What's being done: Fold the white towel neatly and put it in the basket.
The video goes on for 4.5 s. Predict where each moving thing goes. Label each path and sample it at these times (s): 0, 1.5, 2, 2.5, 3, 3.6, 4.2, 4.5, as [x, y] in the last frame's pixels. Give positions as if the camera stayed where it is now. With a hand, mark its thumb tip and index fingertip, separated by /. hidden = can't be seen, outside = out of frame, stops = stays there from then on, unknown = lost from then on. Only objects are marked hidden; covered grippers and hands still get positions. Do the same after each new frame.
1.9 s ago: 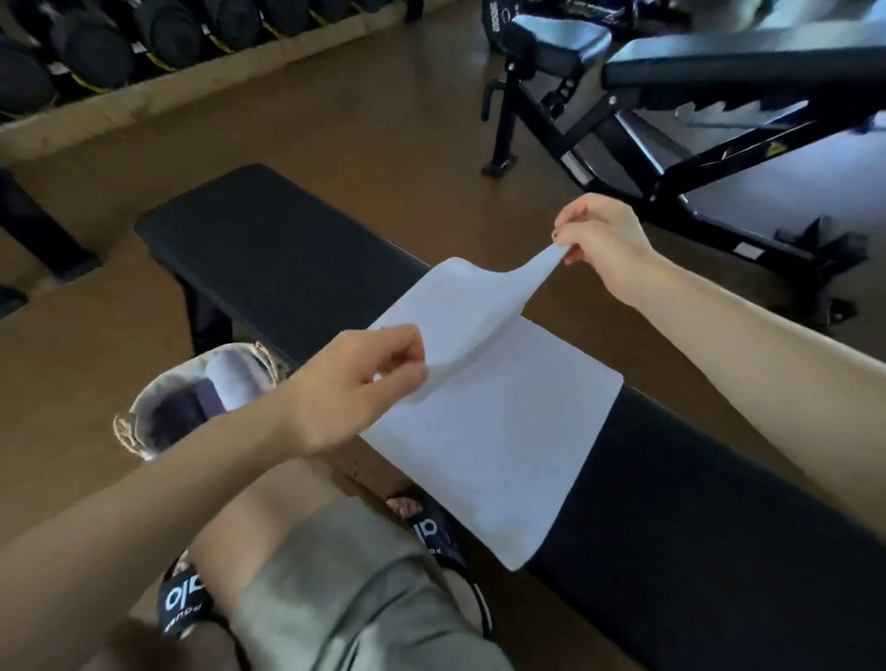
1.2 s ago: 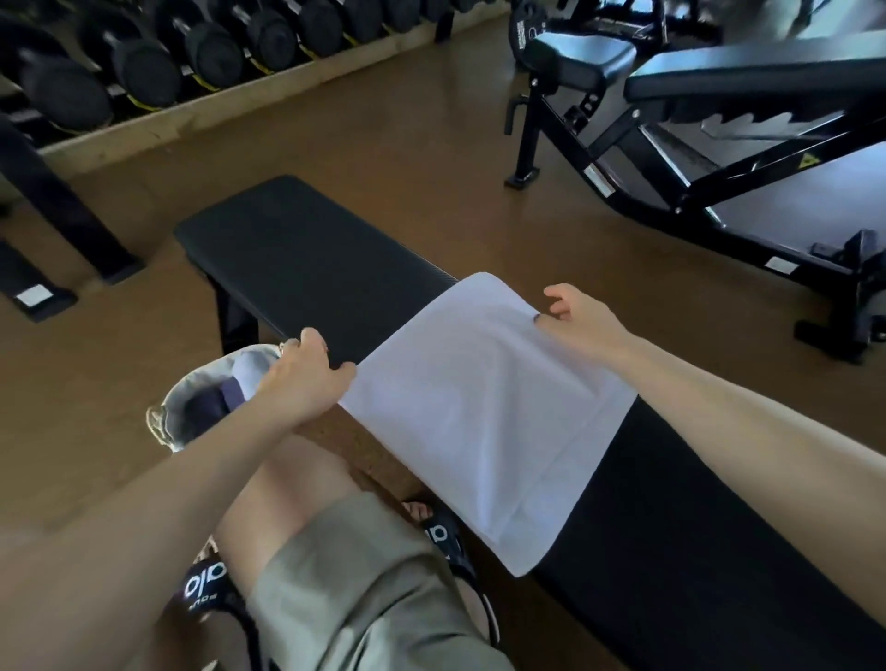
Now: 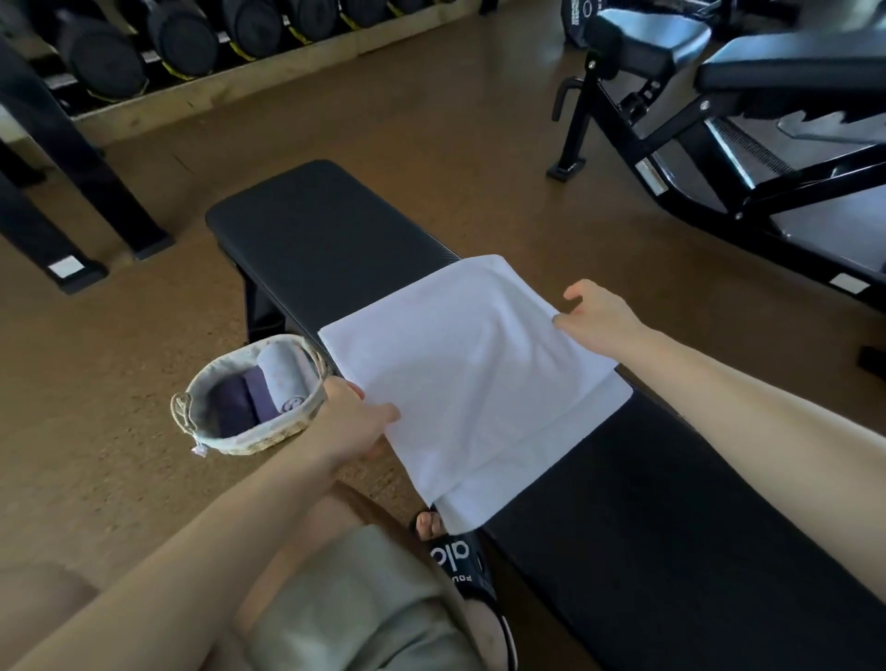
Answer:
white towel: [471, 380] [470, 386] [473, 384] [471, 383] [464, 368] [430, 351] [420, 341] [418, 341]
left hand: [393, 409]/[362, 397] [458, 526]/[447, 508] [455, 520]/[459, 509] [429, 505]/[425, 496] [381, 453]/[383, 444] [294, 355]/[293, 352] [242, 339]/[280, 312] [263, 323]/[276, 321]
right hand: [557, 320]/[566, 291] [625, 373]/[625, 368] [624, 383]/[638, 390] [612, 381]/[608, 367] [614, 351]/[617, 344] [573, 306]/[571, 311] [557, 293]/[543, 299] [555, 285]/[565, 292]

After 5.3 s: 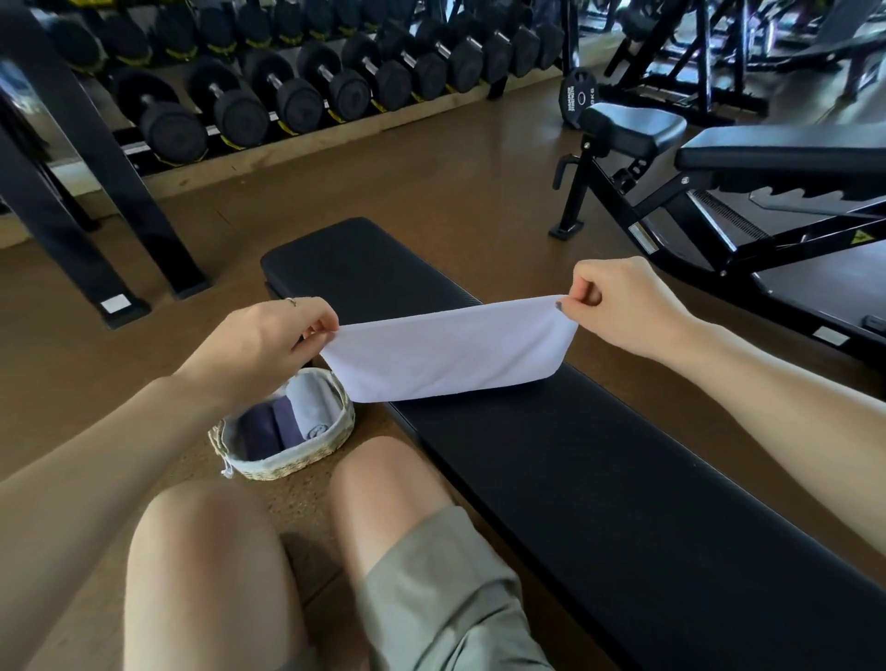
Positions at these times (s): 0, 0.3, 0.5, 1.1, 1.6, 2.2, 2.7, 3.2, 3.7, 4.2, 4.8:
white towel: [448, 350] [445, 312] [441, 302] [445, 295] [459, 240] [460, 373] [468, 381] [469, 394] [486, 390] stops
left hand: [322, 331]/[331, 330] [311, 265]/[322, 262] [301, 248]/[311, 245] [315, 204]/[322, 206] [317, 239]/[320, 241] [321, 391]/[330, 409] [326, 389]/[340, 395] [363, 387]/[352, 384] [353, 355]/[368, 356] [502, 505]/[496, 490] [483, 519]/[490, 516]
right hand: [570, 298]/[584, 308] [574, 237]/[566, 249] [575, 219]/[569, 230] [575, 189]/[568, 199] [566, 256]/[558, 259] [529, 476]/[527, 476] [516, 482]/[516, 483] [567, 353]/[591, 343] [602, 391]/[613, 373] [611, 392]/[622, 378] [625, 395]/[632, 373]

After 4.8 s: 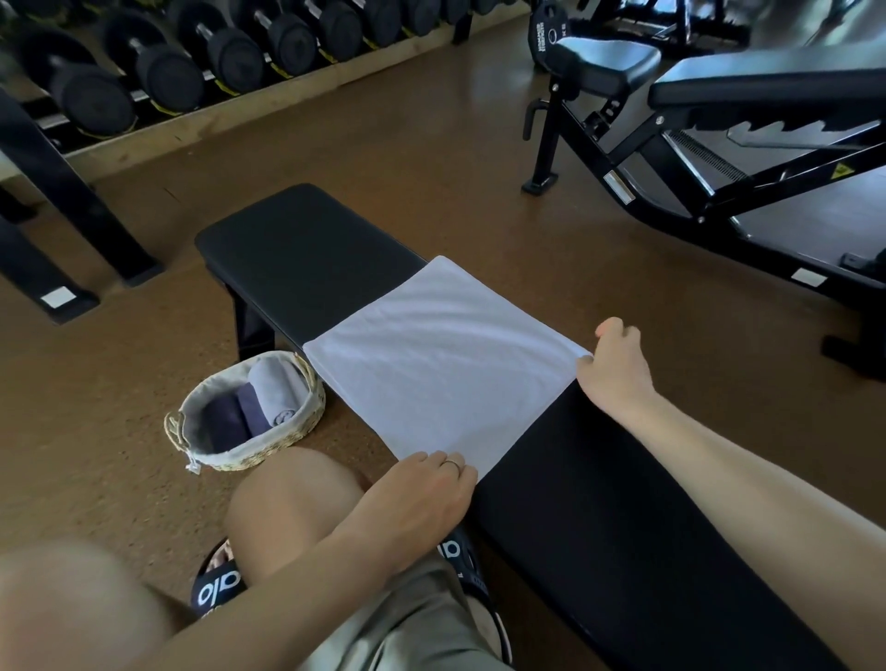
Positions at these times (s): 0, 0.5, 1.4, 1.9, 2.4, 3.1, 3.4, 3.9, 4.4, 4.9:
white towel: [446, 364] [445, 366] [442, 380] [443, 382] [444, 377] [446, 375] [449, 374] stops
left hand: [443, 503]/[448, 500] [448, 515]/[453, 506] [436, 382]/[415, 324] [437, 382]/[415, 324] [436, 378]/[418, 323] [434, 414]/[410, 413] [312, 346]/[304, 365] [318, 351]/[313, 357] [320, 355]/[319, 356] [317, 356]/[320, 359]
right hand: [591, 360]/[598, 336] [464, 368]/[460, 336] [422, 290]/[426, 271] [443, 284]/[454, 273] [548, 325]/[554, 319] [574, 348]/[585, 316] [407, 436]/[413, 406] [434, 498]/[428, 464] [434, 492]/[429, 464] [435, 490]/[431, 465]

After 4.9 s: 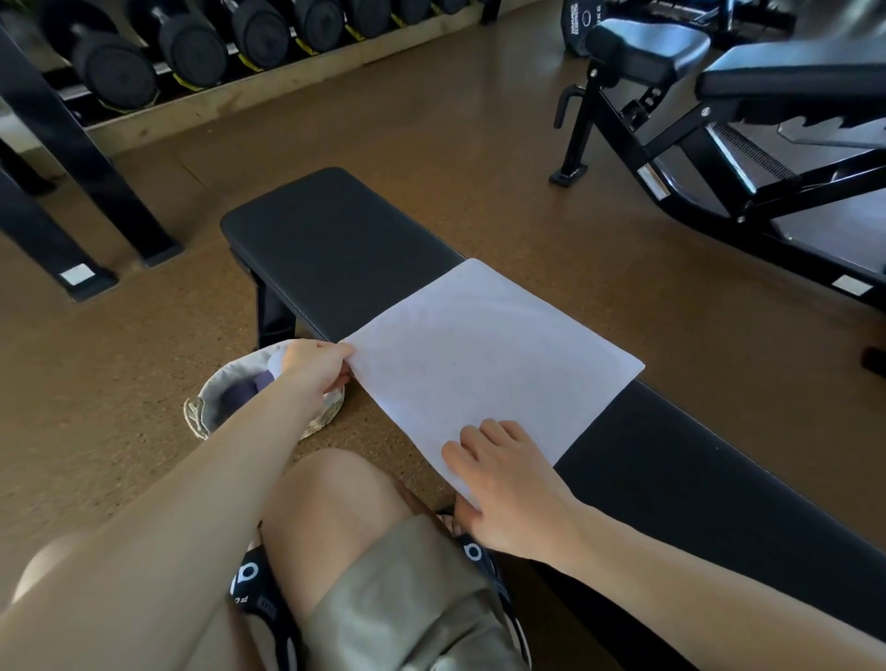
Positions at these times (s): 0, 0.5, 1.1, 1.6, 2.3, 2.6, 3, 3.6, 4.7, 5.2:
left hand: [347, 352]/[349, 354] [343, 345]/[345, 356] [356, 352]/[347, 354] [342, 343]/[339, 345] [342, 352]/[344, 342] [342, 350]/[343, 340] [341, 342]/[337, 340] [340, 340]/[330, 340] [456, 473]/[457, 473] [452, 467]/[446, 483]
right hand: [473, 502]/[469, 475] [466, 483]/[460, 471] [464, 478]/[458, 465] [470, 487]/[464, 473] [490, 488]/[477, 496] [503, 494]/[479, 504] [494, 497]/[481, 503] [491, 497]/[479, 504] [590, 357]/[591, 342] [622, 349]/[611, 345]

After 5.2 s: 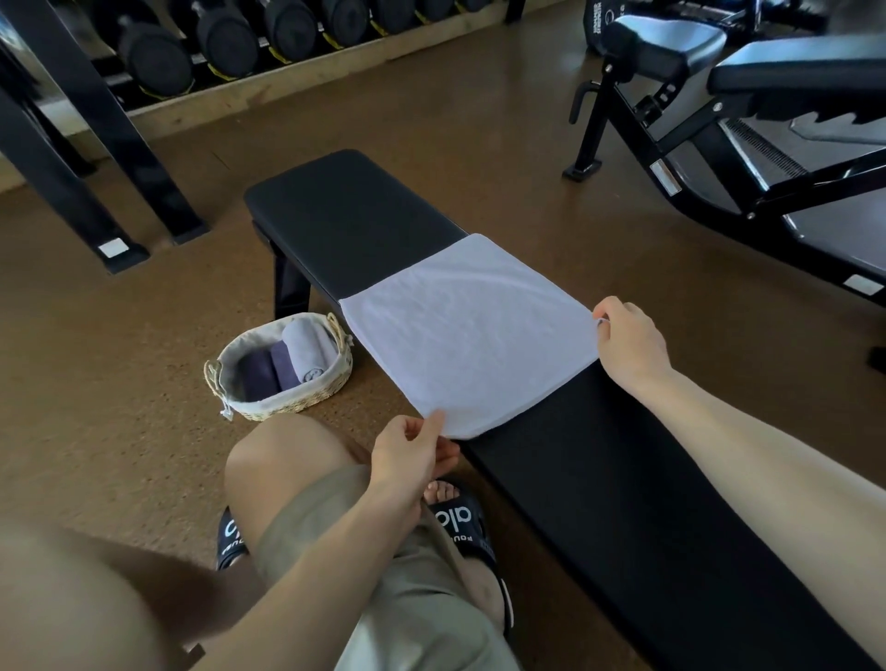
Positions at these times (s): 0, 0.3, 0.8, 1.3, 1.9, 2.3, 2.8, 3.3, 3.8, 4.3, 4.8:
white towel: [467, 332] [468, 334] [471, 331] [455, 309] [439, 302] [439, 305] [440, 306] [436, 291] [436, 297] [440, 294] [436, 302]
left hand: [440, 412]/[435, 427] [447, 429]/[441, 429] [458, 430]/[446, 421] [406, 341]/[399, 357] [336, 285]/[344, 301] [343, 293]/[337, 298] [345, 303]/[339, 301] [423, 320]/[408, 285] [425, 328]/[407, 280] [346, 306]/[332, 298] [359, 349]/[377, 347]
right hand: [607, 318]/[598, 315] [608, 319]/[606, 311] [613, 313]/[618, 298] [550, 250]/[541, 242] [491, 227]/[501, 238] [489, 228]/[498, 250] [498, 235]/[504, 251] [440, 288]/[434, 268] [450, 273]/[444, 255] [398, 381]/[383, 325] [439, 376]/[430, 367]

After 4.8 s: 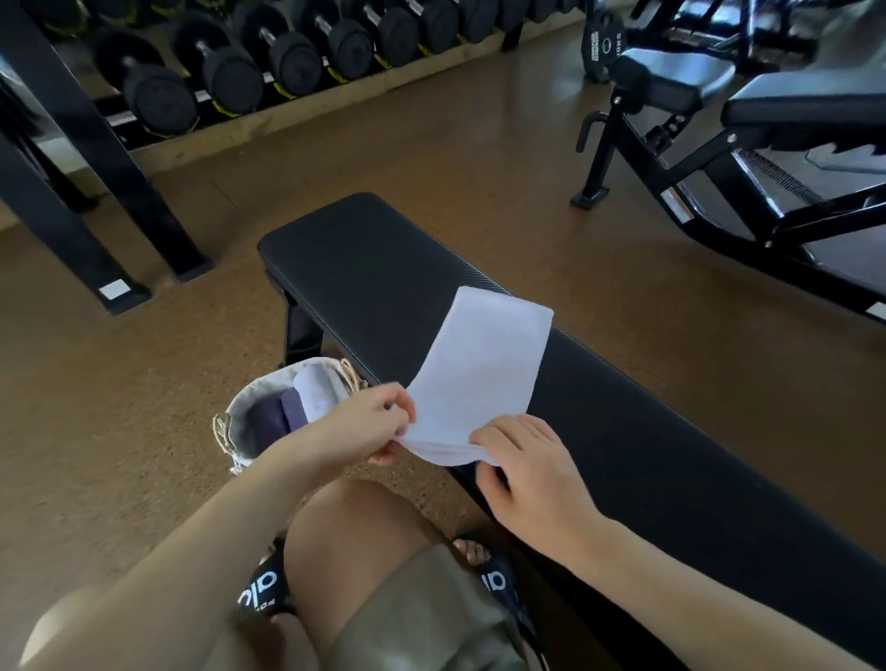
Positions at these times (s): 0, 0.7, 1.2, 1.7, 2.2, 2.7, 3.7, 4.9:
white towel: [479, 374] [489, 405] [487, 396] [488, 394] [488, 394] [489, 372] [489, 362] [484, 340]
left hand: [395, 428]/[414, 423] [446, 476]/[430, 476] [448, 420]/[434, 443] [451, 414]/[439, 409] [457, 467]/[456, 452] [454, 413]/[459, 394] [470, 419]/[470, 394] [450, 320]/[450, 318]
right hand: [486, 459]/[476, 448] [534, 467]/[522, 457] [534, 427]/[534, 431] [535, 428]/[543, 421] [525, 479]/[521, 441] [537, 409]/[532, 388] [524, 418]/[523, 382] [513, 321]/[511, 312]

